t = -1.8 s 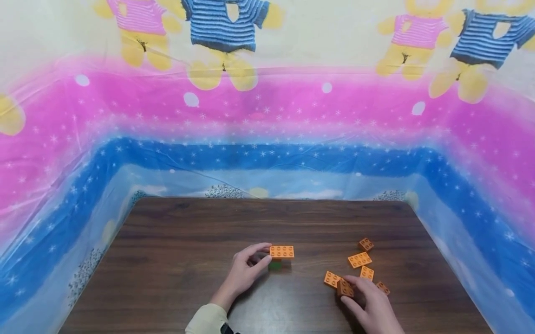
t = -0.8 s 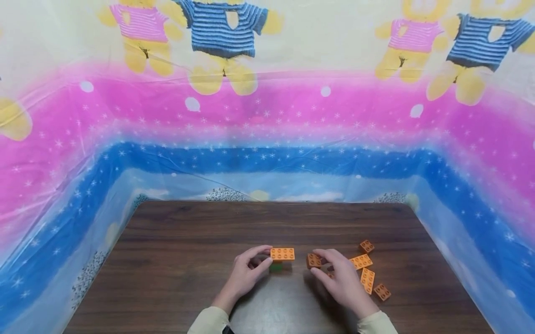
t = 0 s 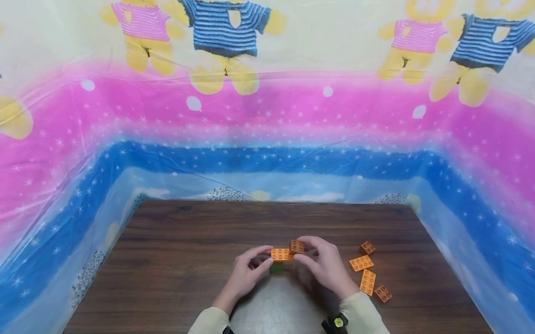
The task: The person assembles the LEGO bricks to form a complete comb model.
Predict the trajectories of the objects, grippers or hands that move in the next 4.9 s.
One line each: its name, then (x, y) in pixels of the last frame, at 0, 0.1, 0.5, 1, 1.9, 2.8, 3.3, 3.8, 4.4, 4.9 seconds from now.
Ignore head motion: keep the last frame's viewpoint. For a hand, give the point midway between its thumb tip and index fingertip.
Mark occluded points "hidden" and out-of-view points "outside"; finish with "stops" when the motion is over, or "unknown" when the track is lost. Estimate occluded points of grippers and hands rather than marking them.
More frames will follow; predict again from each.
brown square LEGO brick: (297, 247) (295, 246) (291, 244) (286, 245) (279, 249) stops
right hand: (289, 244) (288, 242) (284, 241) (280, 242) (272, 246) stops

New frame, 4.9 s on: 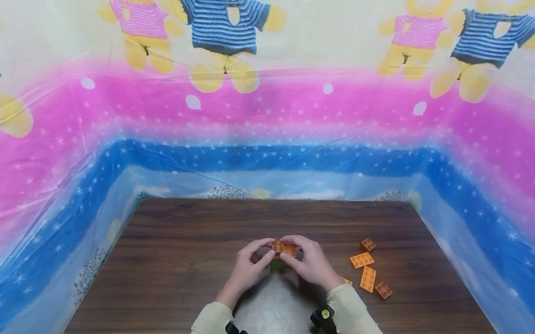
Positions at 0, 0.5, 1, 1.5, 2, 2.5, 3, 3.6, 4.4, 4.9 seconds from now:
orange rectangular LEGO brick: (345, 282) (345, 282) (345, 282) (345, 282) (345, 282) (345, 282) (338, 283) (339, 279) (331, 268) (325, 259)
right hand: (274, 243) (274, 242) (275, 243) (277, 244) (296, 245) (318, 265) (328, 280) (330, 274) (323, 261) (317, 254)

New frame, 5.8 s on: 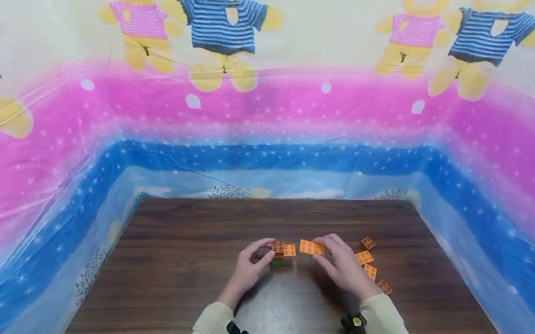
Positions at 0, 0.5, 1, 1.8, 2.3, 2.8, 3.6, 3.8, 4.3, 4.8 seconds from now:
orange rectangular LEGO brick: (313, 248) (304, 243) (297, 240) (288, 245) stops
right hand: (305, 245) (298, 240) (291, 237) (283, 240) (281, 240) stops

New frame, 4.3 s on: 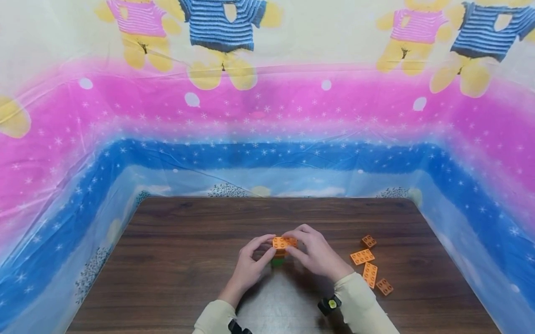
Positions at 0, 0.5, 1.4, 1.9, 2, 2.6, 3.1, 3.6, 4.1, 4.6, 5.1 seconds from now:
right hand: (278, 239) (278, 239) (278, 239) (278, 240) (278, 240) (296, 240) (321, 247) (356, 258) (371, 268) (368, 273) (368, 280)

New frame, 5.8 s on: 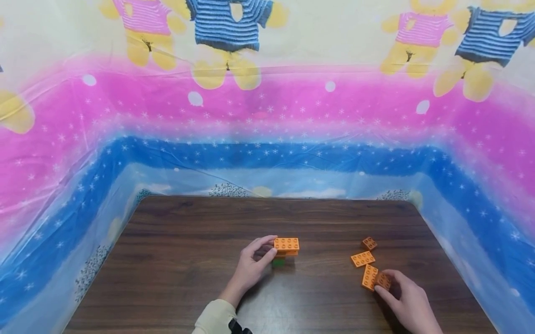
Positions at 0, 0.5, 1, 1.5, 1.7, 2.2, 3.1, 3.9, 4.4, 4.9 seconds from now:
brown square LEGO brick: (384, 281) (370, 273) (356, 263) (338, 251) (329, 249) (314, 244) (294, 239) (286, 240) stops
right hand: (366, 274) (355, 265) (344, 256) (328, 246) (321, 244) (305, 240) (287, 236) (279, 237) stops

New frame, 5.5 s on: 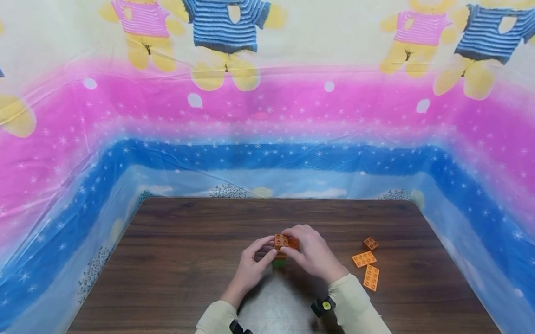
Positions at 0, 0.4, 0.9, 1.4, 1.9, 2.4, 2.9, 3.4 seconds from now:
right hand: (276, 238) (276, 238) (275, 238) (277, 236) (277, 237) (277, 237) (277, 237) (298, 240)

